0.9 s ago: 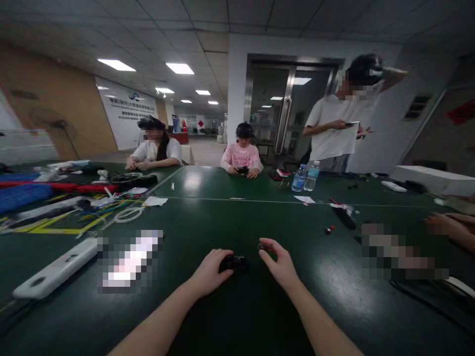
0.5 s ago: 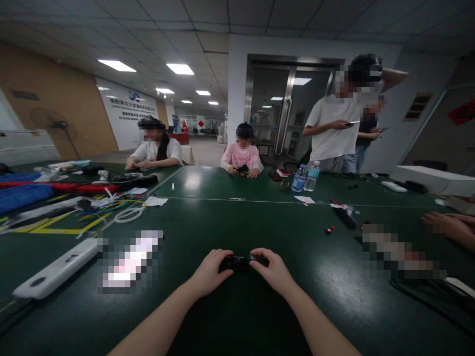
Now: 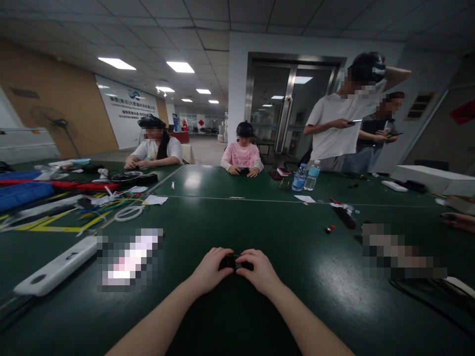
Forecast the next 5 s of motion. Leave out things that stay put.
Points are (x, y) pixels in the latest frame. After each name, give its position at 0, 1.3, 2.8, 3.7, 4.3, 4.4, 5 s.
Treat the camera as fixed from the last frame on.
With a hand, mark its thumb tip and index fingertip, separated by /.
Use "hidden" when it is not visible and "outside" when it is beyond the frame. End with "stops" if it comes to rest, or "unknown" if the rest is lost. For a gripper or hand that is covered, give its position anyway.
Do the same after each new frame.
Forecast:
small black device: (232, 262) (243, 266) (232, 261) stops
small black plug-in piece: (242, 264) hidden (243, 261) (256, 247) (264, 241) (262, 242) (246, 256)
left hand: (231, 270)/(234, 254) (229, 314)/(242, 312) (231, 270)/(235, 255) stops
right hand: (239, 271)/(235, 263) (241, 269)/(236, 259) (240, 269)/(237, 262) (257, 250)/(254, 242) (263, 247)/(261, 237) (262, 248)/(260, 239) (246, 261)/(243, 252)

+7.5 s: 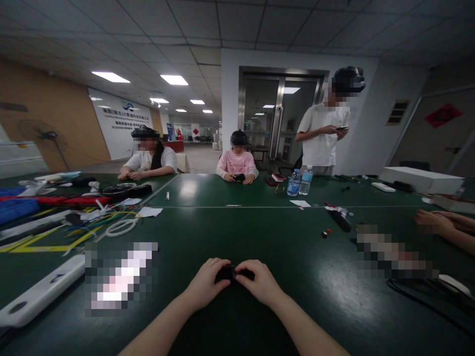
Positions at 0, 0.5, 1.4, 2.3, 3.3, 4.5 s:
small black plug-in piece: (240, 272) (239, 273) (239, 273) (239, 274) (238, 275) (248, 264)
right hand: (238, 278)/(235, 272) (238, 282)/(235, 273) (238, 283)/(237, 272) (237, 285)/(235, 274) (237, 284)/(235, 275) (247, 270)/(243, 263)

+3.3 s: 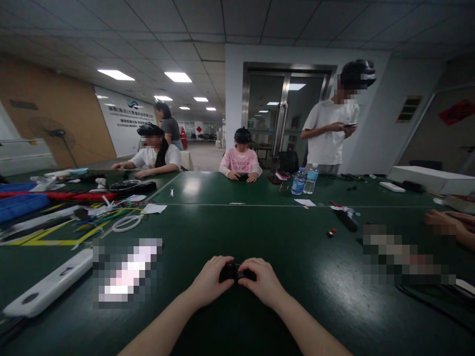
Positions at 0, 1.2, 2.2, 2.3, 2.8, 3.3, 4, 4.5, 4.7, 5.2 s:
small black plug-in piece: (243, 274) (253, 264) (272, 245) (272, 245) (268, 249) (249, 266) (242, 273) stops
right hand: (241, 283)/(239, 274) (251, 269)/(248, 263) (273, 250)/(272, 238) (273, 250)/(272, 239) (268, 255)/(267, 243) (249, 272)/(245, 263) (242, 281)/(237, 271) (243, 272)/(238, 269) (242, 275)/(239, 272) (242, 281)/(239, 273)

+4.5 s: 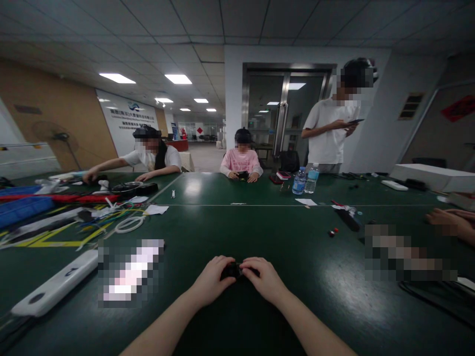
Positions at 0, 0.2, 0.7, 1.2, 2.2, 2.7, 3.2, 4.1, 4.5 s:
right hand: (244, 270)/(239, 268) (243, 273)/(240, 271) (243, 279)/(240, 272) (245, 272)/(240, 268) (246, 275)/(241, 264) (245, 276)/(239, 265) (244, 280)/(239, 269) stops

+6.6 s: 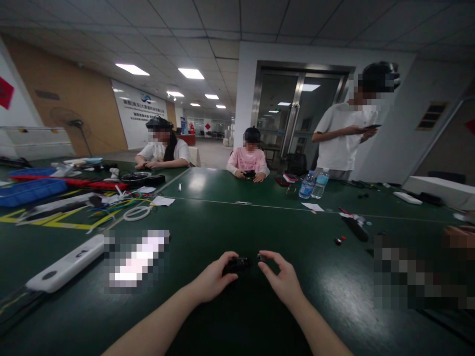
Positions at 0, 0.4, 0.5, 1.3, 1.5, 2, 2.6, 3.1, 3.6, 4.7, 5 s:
small black plug-in piece: (260, 257) (245, 269) (246, 270) (248, 267) (248, 267) (247, 269) (247, 271) (247, 271) (247, 272) (270, 254) (270, 251)
right hand: (261, 264)/(259, 253) (245, 277)/(239, 266) (245, 277)/(239, 267) (250, 274)/(246, 259) (251, 274)/(246, 259) (251, 274)/(244, 265) (246, 280)/(244, 268) (246, 279)/(244, 270) (245, 280)/(244, 272) (269, 258)/(267, 249) (270, 255)/(269, 248)

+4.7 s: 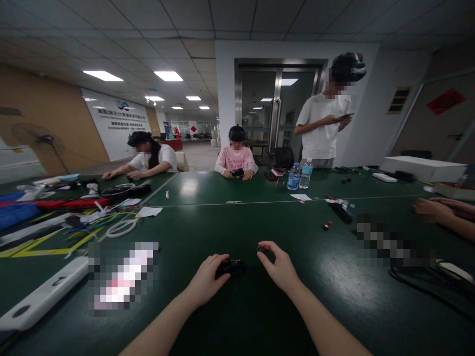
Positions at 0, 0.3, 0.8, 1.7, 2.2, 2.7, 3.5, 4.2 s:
small black device: (231, 267) (230, 267) (231, 267) (229, 267) (229, 268) (229, 268) (237, 254) (235, 262)
small black plug-in piece: (260, 249) (261, 247) (260, 248) (240, 266) (239, 269) (239, 269) (247, 255) (245, 261)
left hand: (227, 275)/(230, 257) (227, 275)/(230, 257) (228, 276)/(231, 257) (229, 277)/(232, 259) (230, 276)/(233, 259) (230, 276)/(233, 259) (218, 242)/(231, 246) (230, 253)/(242, 253)
right hand: (260, 253)/(257, 245) (261, 251)/(259, 243) (259, 253)/(258, 243) (238, 274)/(235, 265) (237, 277)/(234, 269) (238, 274)/(235, 269) (242, 265)/(240, 245) (245, 271)/(238, 258)

